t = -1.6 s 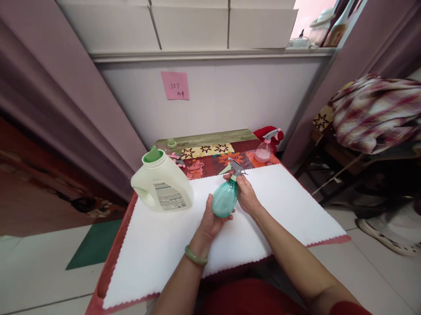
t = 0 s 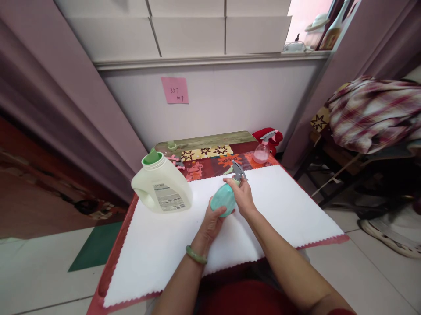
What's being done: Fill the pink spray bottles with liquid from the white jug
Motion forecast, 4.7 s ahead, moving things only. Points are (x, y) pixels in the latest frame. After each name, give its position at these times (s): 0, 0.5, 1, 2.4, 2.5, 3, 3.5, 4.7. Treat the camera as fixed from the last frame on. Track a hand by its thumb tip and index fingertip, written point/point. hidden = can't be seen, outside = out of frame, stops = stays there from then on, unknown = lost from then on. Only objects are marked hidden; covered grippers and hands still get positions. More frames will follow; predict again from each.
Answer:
green spray bottle: (224, 199) (223, 198) (224, 200) (225, 206) (225, 207) (222, 205) (237, 191) (267, 166)
left hand: (226, 206)/(222, 192) (224, 204)/(220, 193) (223, 205)/(225, 194) (211, 196)/(235, 212) (210, 196)/(235, 210) (208, 197)/(229, 204) (212, 195)/(232, 203) (225, 203)/(229, 207)

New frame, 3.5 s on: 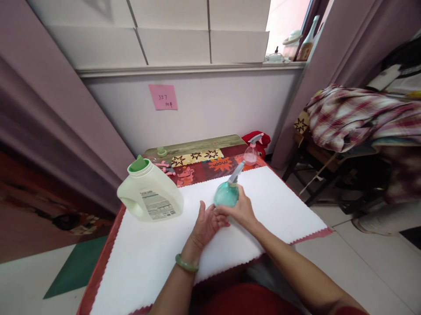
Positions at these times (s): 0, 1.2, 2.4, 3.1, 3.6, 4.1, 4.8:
green spray bottle: (227, 194) (258, 168) stops
white jug with green spout: (151, 194) (151, 194) (135, 213) (137, 217) (138, 217) (135, 210) (135, 210)
translucent pink bottle: hidden hidden (143, 171) (142, 168) (156, 153) (169, 166) (212, 210)
grey and pink spray head with tube: hidden hidden (157, 169) (163, 168) (176, 159) (187, 163) (224, 175)
left hand: (203, 200)/(223, 206) (216, 207)/(220, 211) (118, 220)/(115, 219) (124, 237)/(108, 239) (123, 237)/(109, 238) (148, 243)/(127, 240) (200, 213)/(200, 204)
right hand: (218, 206)/(231, 186) (261, 175)/(277, 170) (195, 203)/(197, 201) (164, 173)/(165, 166) (180, 157)/(182, 159) unknown

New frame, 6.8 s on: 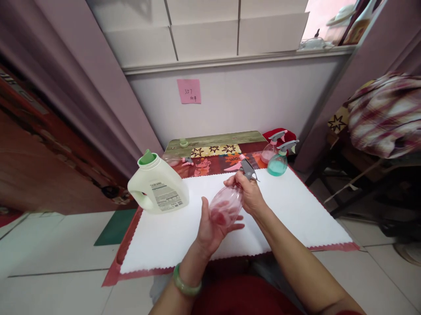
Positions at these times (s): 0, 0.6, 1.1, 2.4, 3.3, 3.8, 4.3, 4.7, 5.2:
white jug with green spout: (159, 187) (159, 187) (159, 187) (159, 187) (159, 187) (161, 189) (173, 182) (176, 184) (168, 180)
translucent pink bottle: (226, 206) (230, 205) (226, 209) (220, 184) (226, 181) stops
grey and pink spray head with tube: (247, 168) (245, 169) (259, 152) (258, 181) stops
left hand: (209, 199)/(228, 202) (237, 224)/(219, 196) (232, 227)/(226, 198) (229, 194)/(212, 179) (141, 203)/(126, 203) (146, 192)/(147, 193) (158, 184)/(150, 181) (150, 196)/(165, 186) (151, 195)/(162, 184)
right hand: (235, 172)/(233, 181) (233, 173)/(232, 183) (252, 149)/(249, 161) (241, 192)/(243, 180) (227, 189)/(244, 173) (182, 209)/(190, 183) (180, 172)/(195, 159) (189, 174)/(201, 162) (191, 171)/(194, 165)

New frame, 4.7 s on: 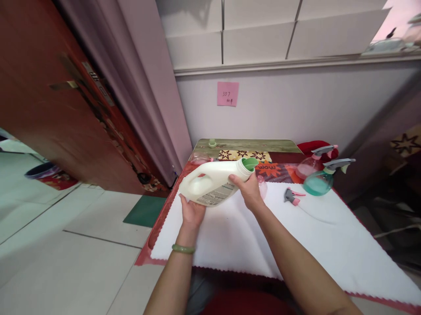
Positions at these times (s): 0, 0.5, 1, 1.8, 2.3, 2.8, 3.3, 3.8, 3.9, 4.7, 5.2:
white jug with green spout: (212, 183) (208, 178) (199, 184) (203, 183) (206, 179) (210, 175) (207, 175) (208, 174) (208, 174) (209, 170) (211, 169)
left hand: (184, 188)/(197, 181) (185, 188)/(195, 179) (184, 193)/(188, 182) (181, 197)/(183, 185) (176, 192)/(180, 182) (180, 189)/(182, 177) (175, 188)/(178, 177) (175, 187)/(177, 175) (175, 187)/(177, 175) (175, 184)/(176, 172) (176, 181)/(176, 170)
right hand: (229, 175)/(239, 165) (235, 173)/(233, 167) (232, 176)/(226, 171) (235, 181)/(226, 177) (241, 178)/(232, 172) (243, 178)/(234, 172) (243, 178)/(235, 173) (245, 178)/(236, 173) (245, 177)/(236, 172) (249, 176)/(238, 169) (250, 176)/(239, 169)

